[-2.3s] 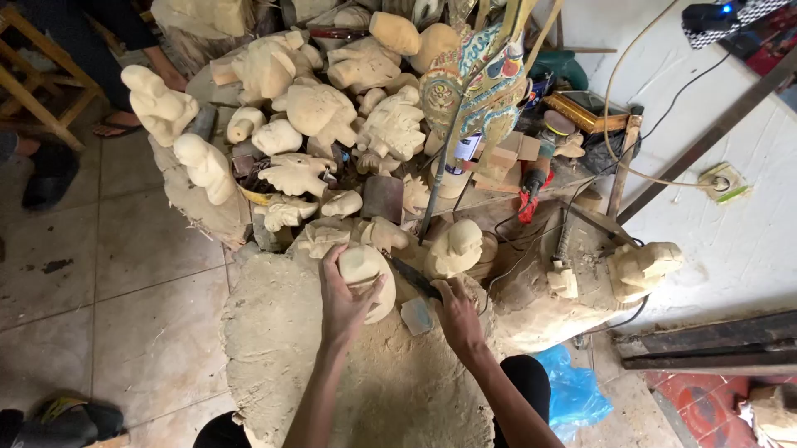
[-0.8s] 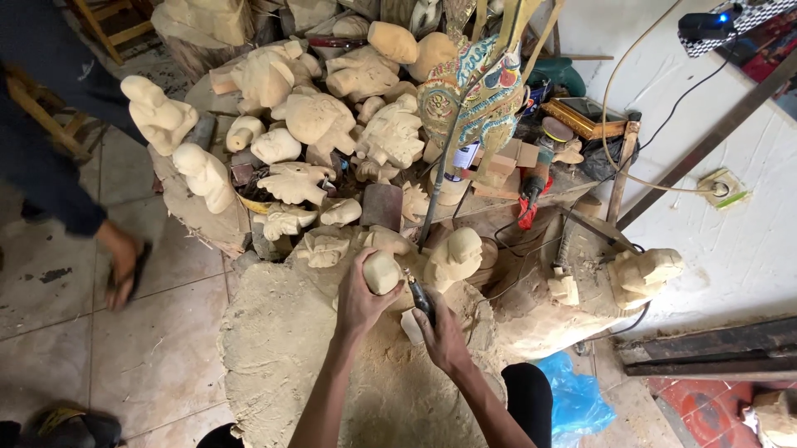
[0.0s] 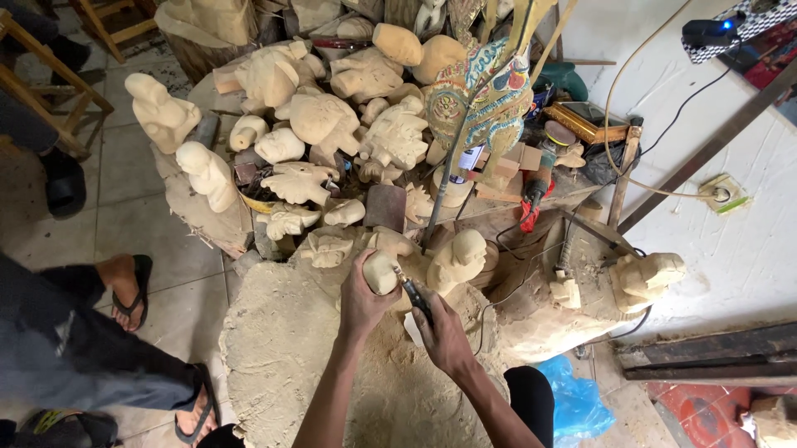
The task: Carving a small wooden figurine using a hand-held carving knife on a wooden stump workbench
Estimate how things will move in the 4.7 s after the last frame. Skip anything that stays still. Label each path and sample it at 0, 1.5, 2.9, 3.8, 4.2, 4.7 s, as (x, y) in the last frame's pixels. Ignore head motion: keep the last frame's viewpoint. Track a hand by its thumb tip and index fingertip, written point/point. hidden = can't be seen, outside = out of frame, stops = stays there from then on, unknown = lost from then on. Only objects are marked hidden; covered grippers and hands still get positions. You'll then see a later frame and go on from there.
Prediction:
right hand: (416, 311)/(414, 294) (415, 307)/(408, 283) (417, 296)/(419, 302) (417, 276)/(417, 285) (414, 288)/(411, 295) (411, 295)/(408, 292)

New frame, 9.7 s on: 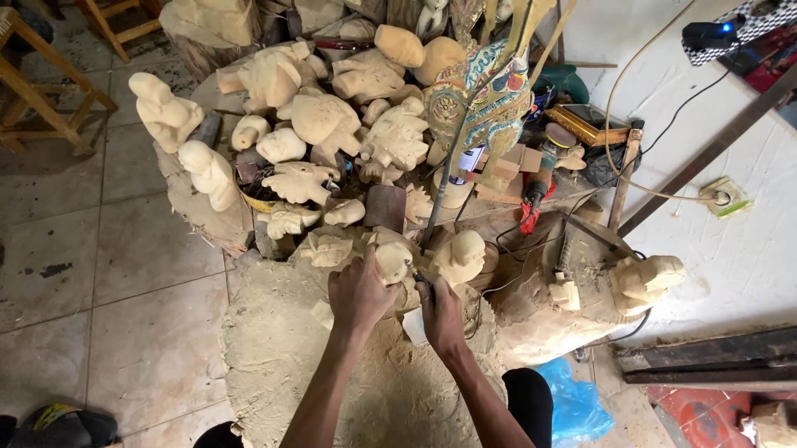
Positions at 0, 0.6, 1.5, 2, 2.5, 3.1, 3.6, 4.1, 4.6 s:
left hand: (399, 285)/(373, 252) (398, 284)/(372, 250) (399, 296)/(386, 237) stops

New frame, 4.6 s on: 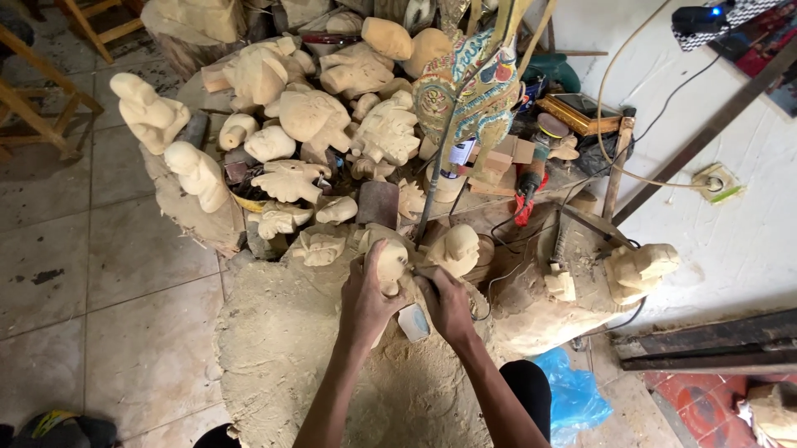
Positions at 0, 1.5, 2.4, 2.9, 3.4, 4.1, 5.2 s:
pale rough-cut wooden figurine: (390, 274) (392, 277) (385, 306) (391, 304) stops
left hand: (403, 293)/(384, 238) (402, 296)/(386, 240) (399, 284)/(375, 246) (395, 278)/(373, 246) stops

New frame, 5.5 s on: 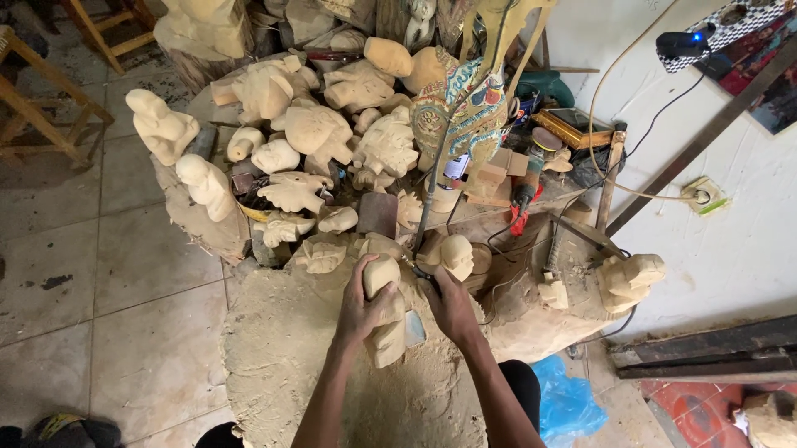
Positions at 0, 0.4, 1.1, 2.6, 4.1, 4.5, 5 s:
left hand: (393, 284)/(377, 255) (395, 285)/(379, 257) (394, 286)/(378, 256) (393, 286)/(378, 256) (407, 287)/(393, 255) (409, 295)/(390, 255) (396, 287)/(394, 253)

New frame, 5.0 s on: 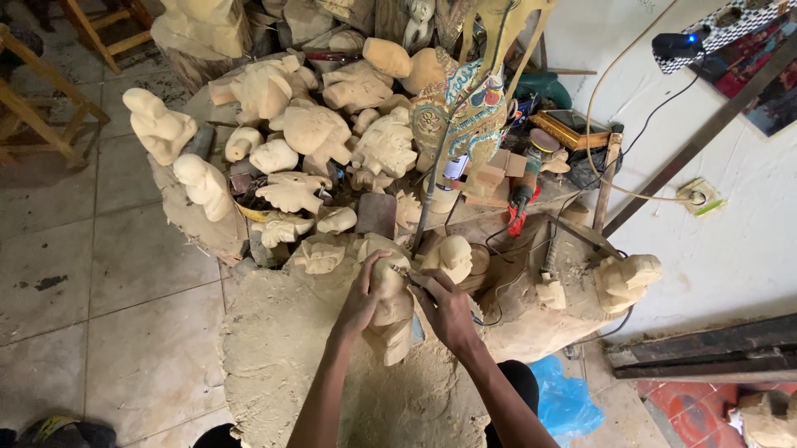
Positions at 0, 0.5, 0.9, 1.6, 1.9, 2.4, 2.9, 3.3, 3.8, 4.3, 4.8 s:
left hand: (394, 288)/(393, 255) (377, 270)/(390, 256) (378, 268)/(391, 254) (378, 262)/(391, 246) (380, 262)/(393, 245) (378, 266)/(390, 252) (397, 284)/(383, 252) (402, 284)/(385, 253) (399, 282)/(384, 251) stops

